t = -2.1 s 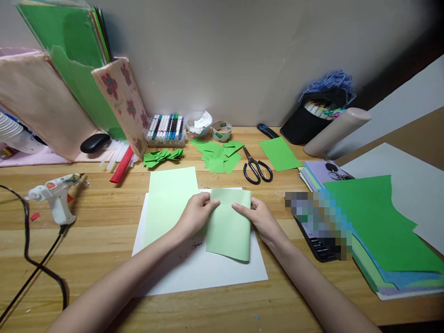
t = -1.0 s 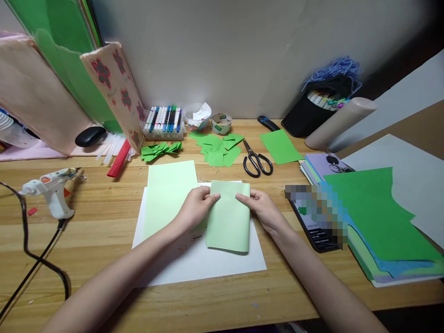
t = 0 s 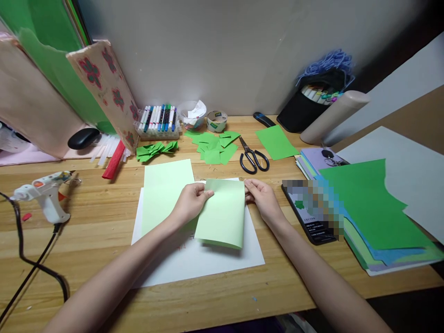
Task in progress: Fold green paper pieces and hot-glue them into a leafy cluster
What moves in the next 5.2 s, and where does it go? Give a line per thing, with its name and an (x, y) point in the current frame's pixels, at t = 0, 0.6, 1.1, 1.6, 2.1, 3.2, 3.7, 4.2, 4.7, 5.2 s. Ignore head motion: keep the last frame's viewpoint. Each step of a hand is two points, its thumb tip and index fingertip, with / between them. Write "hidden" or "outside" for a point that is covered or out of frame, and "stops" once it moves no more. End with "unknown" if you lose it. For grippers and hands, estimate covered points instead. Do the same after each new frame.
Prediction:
light green paper sheet: (222, 213) (225, 206) (223, 202) (216, 191) (214, 189) (228, 164) (227, 169) (219, 165) (230, 169) (218, 164)
left hand: (215, 192)/(203, 200) (221, 195)/(217, 204) (219, 192)/(216, 199) (209, 183)/(208, 189) (206, 180)/(206, 185) (223, 189)/(219, 195) (217, 190)/(214, 208) (213, 186)/(212, 198) (219, 192)/(213, 214) (210, 185)/(208, 196)
right hand: (244, 180)/(242, 188) (243, 184)/(239, 186) (236, 191)/(229, 191) (230, 193)/(226, 199) (224, 199)/(224, 208) (225, 186)/(228, 192) (221, 191)/(222, 195) (248, 175)/(248, 176) (223, 193)/(224, 198) (262, 171)/(262, 173)

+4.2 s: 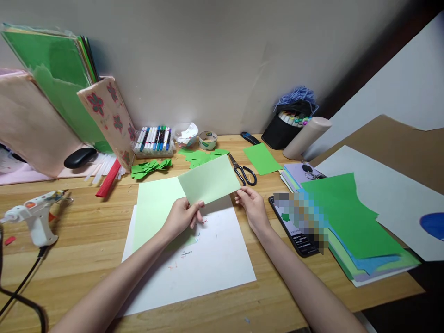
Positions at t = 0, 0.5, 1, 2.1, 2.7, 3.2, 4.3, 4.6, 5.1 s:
light green paper sheet: (210, 181) (219, 186) (209, 181) (228, 178) (211, 202) (209, 208) (216, 225) stops
left hand: (205, 202)/(204, 214) (210, 208)/(205, 230) (202, 201)/(200, 212) (190, 191)/(189, 194) (199, 200)/(198, 198) (193, 200)/(195, 192) (209, 212)/(210, 197) (209, 213)/(211, 199) (206, 211)/(209, 197)
right hand: (237, 191)/(236, 192) (214, 208)/(215, 213) (248, 187)/(249, 188) (232, 194)/(235, 199) (230, 207)/(232, 211) (229, 216)/(240, 217) (237, 200)/(236, 194) (238, 203)/(236, 199) (238, 207)/(242, 195)

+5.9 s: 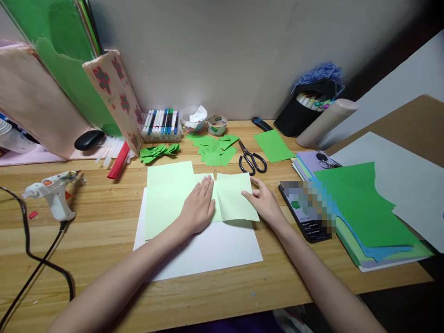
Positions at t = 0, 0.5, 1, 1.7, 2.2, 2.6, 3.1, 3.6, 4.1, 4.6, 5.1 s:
light green paper sheet: (223, 198) (235, 199) (238, 200) (251, 205) (225, 189) (217, 186) (218, 186) (217, 184) (214, 192) (214, 193) (214, 190)
right hand: (243, 191)/(247, 178) (245, 197)/(252, 183) (246, 206)/(253, 188) (257, 214)/(264, 198) (234, 194)/(228, 186) (227, 180)/(223, 186) (231, 179)/(223, 176) (230, 183)/(229, 165) (230, 191)/(214, 180) (229, 193)/(211, 186) (228, 187)/(218, 174)

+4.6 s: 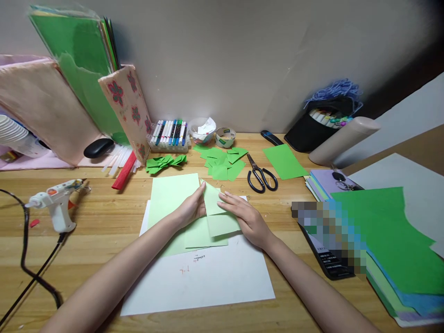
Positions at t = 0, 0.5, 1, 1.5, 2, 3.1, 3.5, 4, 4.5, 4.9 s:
light green paper sheet: (221, 212) (221, 208) (224, 201) (224, 206) (225, 193) (225, 201) (225, 202) (220, 221) (223, 221) (227, 211)
left hand: (207, 184)/(223, 191) (203, 181)/(223, 193) (214, 195)/(221, 195) (217, 198)/(224, 195) (209, 191)/(223, 189) (220, 197)/(220, 203) (219, 197)/(220, 202) (225, 211)/(207, 217) (226, 209)/(208, 214) (222, 202)/(212, 211)
right hand: (237, 212)/(218, 204) (236, 206)/(226, 191) (245, 195)/(245, 183) (239, 210)/(234, 207) (238, 199)/(240, 205) (235, 200)/(238, 201) (236, 200)/(237, 200) (227, 212)/(231, 214) (230, 209)/(231, 208) (222, 222)/(220, 222)

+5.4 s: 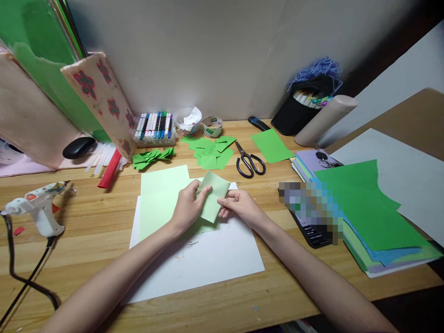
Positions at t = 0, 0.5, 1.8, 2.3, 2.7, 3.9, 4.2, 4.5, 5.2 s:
light green paper sheet: (213, 196) (213, 198) (210, 198) (218, 186) (215, 184) (221, 181) (217, 179) (213, 177) (219, 182)
left hand: (209, 187)/(203, 197) (209, 187)/(203, 197) (209, 187)/(196, 195) (211, 189)/(204, 193) (215, 201)/(215, 205) (217, 194)/(213, 204) (215, 192)/(207, 202) (211, 191)/(204, 198) (208, 196)/(206, 201)
right hand: (217, 200)/(219, 205) (217, 202)/(219, 201) (227, 193)/(232, 196) (225, 192)/(226, 191) (223, 191)/(223, 191) (217, 198)/(217, 201) (228, 191)/(231, 193) (245, 176)/(245, 177) (223, 192)/(226, 199)

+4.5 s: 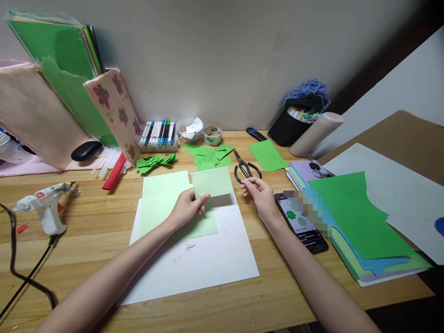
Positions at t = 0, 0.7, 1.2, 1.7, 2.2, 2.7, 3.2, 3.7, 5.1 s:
light green paper sheet: (212, 182) (217, 187) (225, 179) (216, 198) (206, 192) (211, 202) (215, 211) (217, 211) (219, 212)
left hand: (210, 195)/(203, 202) (207, 200)/(204, 204) (200, 183)/(202, 186) (208, 194)/(203, 198) (218, 197)/(215, 192) (197, 205)/(202, 194) (205, 215)/(212, 194) (211, 209)/(212, 193) (211, 209)/(211, 193)
right hand: (242, 182)/(242, 183) (221, 196)/(224, 203) (228, 192)/(229, 196) (230, 198)/(231, 201) (220, 206)/(225, 209) (227, 202)/(239, 208) (229, 194)/(236, 204) (231, 194)/(233, 205) (233, 200)/(241, 214)

